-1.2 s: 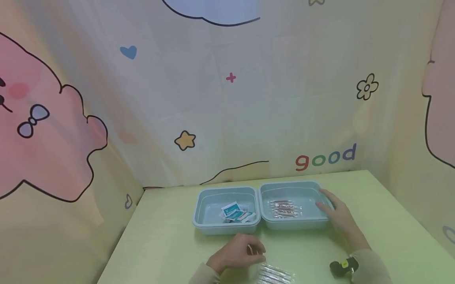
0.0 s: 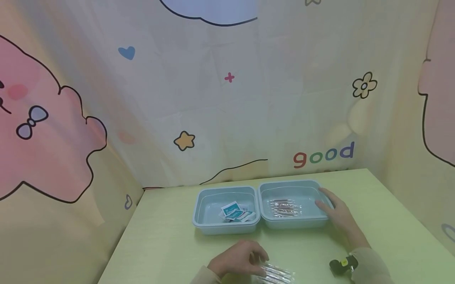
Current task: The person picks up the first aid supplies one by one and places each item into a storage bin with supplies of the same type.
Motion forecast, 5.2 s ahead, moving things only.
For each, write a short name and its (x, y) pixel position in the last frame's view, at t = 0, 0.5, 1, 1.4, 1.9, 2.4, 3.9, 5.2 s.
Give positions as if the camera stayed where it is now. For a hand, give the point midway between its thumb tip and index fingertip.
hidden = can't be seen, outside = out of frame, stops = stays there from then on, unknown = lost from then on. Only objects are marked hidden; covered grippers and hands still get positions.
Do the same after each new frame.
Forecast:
clear pack of cotton swabs: (276, 275) (275, 275) (275, 275) (275, 275) (276, 277) (277, 276) (276, 266) (278, 253)
left hand: (267, 258) (266, 261) (266, 264) (266, 263) (267, 264) (267, 263) (266, 256) (269, 245)

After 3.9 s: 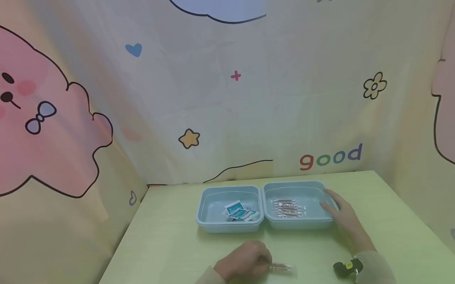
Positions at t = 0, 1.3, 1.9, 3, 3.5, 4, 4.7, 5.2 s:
clear pack of cotton swabs: (279, 267) (281, 254) (283, 244) (284, 230) (284, 225) (284, 221) (285, 215) (285, 208)
left hand: (269, 257) (272, 246) (273, 238) (275, 225) (275, 221) (276, 218) (278, 212) (277, 207)

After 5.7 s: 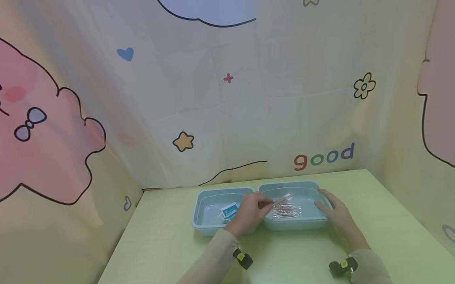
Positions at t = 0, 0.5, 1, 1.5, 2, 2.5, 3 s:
clear pack of cotton swabs: (279, 201) (280, 197) (282, 195) (282, 192) (284, 209) stops
left hand: (273, 201) (273, 198) (275, 195) (276, 193) (274, 192) stops

